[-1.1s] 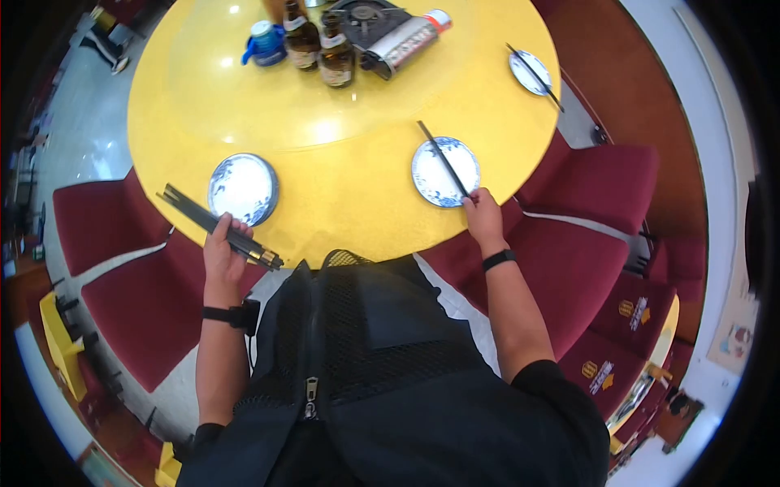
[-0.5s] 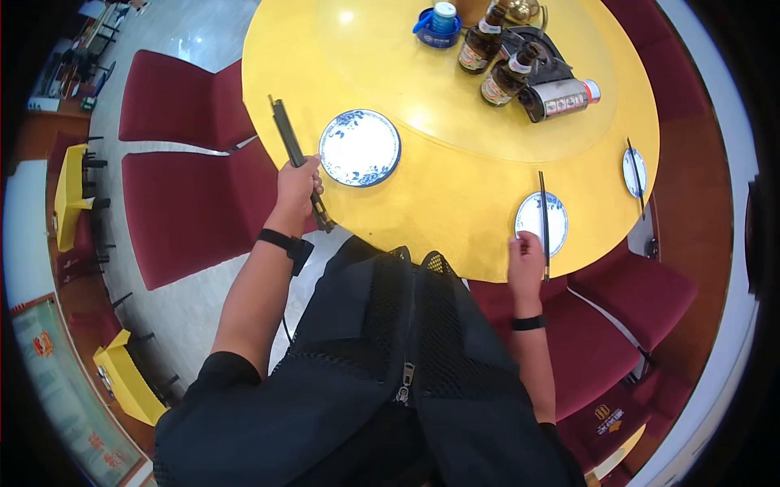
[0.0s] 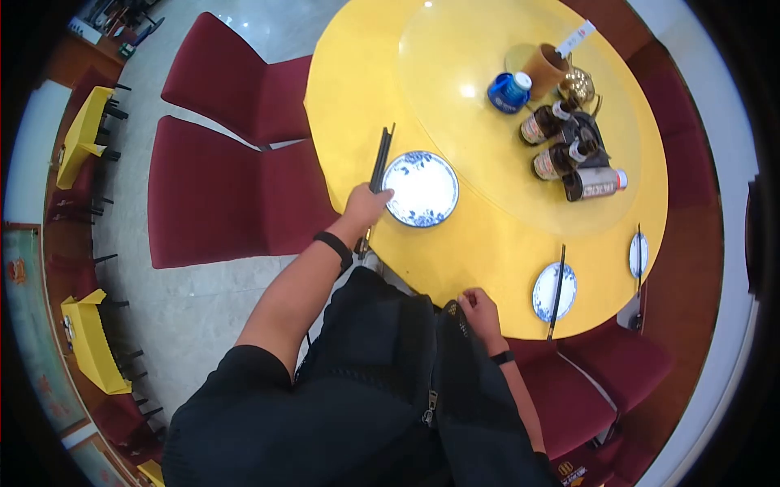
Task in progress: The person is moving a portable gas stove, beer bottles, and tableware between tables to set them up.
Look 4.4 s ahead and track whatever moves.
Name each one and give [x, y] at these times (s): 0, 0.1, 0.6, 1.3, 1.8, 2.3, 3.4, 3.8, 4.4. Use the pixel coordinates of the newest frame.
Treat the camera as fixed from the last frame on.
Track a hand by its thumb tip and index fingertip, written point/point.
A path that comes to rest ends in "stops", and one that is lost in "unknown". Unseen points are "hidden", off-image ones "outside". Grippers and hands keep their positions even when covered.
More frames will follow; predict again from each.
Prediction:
bundle of black chopsticks: [375, 186] [377, 184] [325, 194] [298, 122] [332, 58] [335, 50] [350, 164] [319, 164] [328, 156]
blue and white plate: [420, 187] [419, 188] [375, 181] [332, 98] [357, 44] [365, 30] stops
blue and white plate: hidden hidden [424, 190] [424, 190] [424, 190] [424, 190] [396, 174] [360, 148] [372, 143]
left hand: [391, 192]/[383, 199] [390, 192]/[385, 198] [346, 194]/[344, 197] [312, 110]/[308, 113] [344, 52]/[343, 57] [350, 49]/[346, 48] [368, 171]/[362, 173] [336, 159]/[332, 163] [346, 161]/[338, 165]
right hand: [460, 297]/[465, 293] [461, 298]/[465, 295] [458, 271]/[463, 266] [455, 229]/[463, 215] stops

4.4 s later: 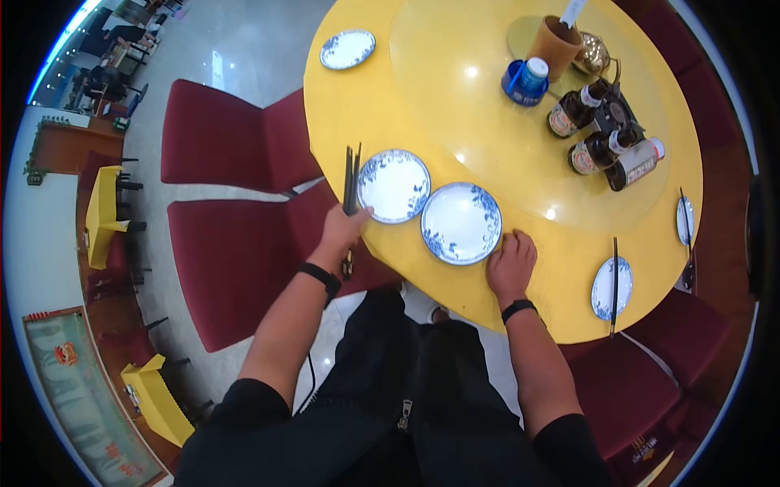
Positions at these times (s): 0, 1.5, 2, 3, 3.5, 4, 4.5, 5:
bundle of black chopsticks: [350, 209] [380, 203] [382, 211] [387, 236] [380, 237] [355, 229] [340, 233] [340, 230]
stack of blue and white plates: [461, 224] [472, 234] [495, 251] stops
pair of black chopsticks: hidden hidden hidden [401, 235] [398, 237] [393, 215] [386, 197] [386, 198]
left hand: [370, 209]/[363, 216] [384, 214]/[378, 205] [392, 218]/[388, 220] [398, 231]/[402, 228] [394, 237]/[396, 237] [368, 234]/[369, 232] [352, 236]/[352, 236] [352, 235]/[352, 232]
right hand: [501, 250]/[508, 235] [490, 250]/[495, 246] [517, 266]/[518, 266] [399, 267]/[401, 273] [390, 261]/[395, 271] [384, 235]/[385, 243] [371, 214]/[372, 220] [374, 214]/[379, 226]

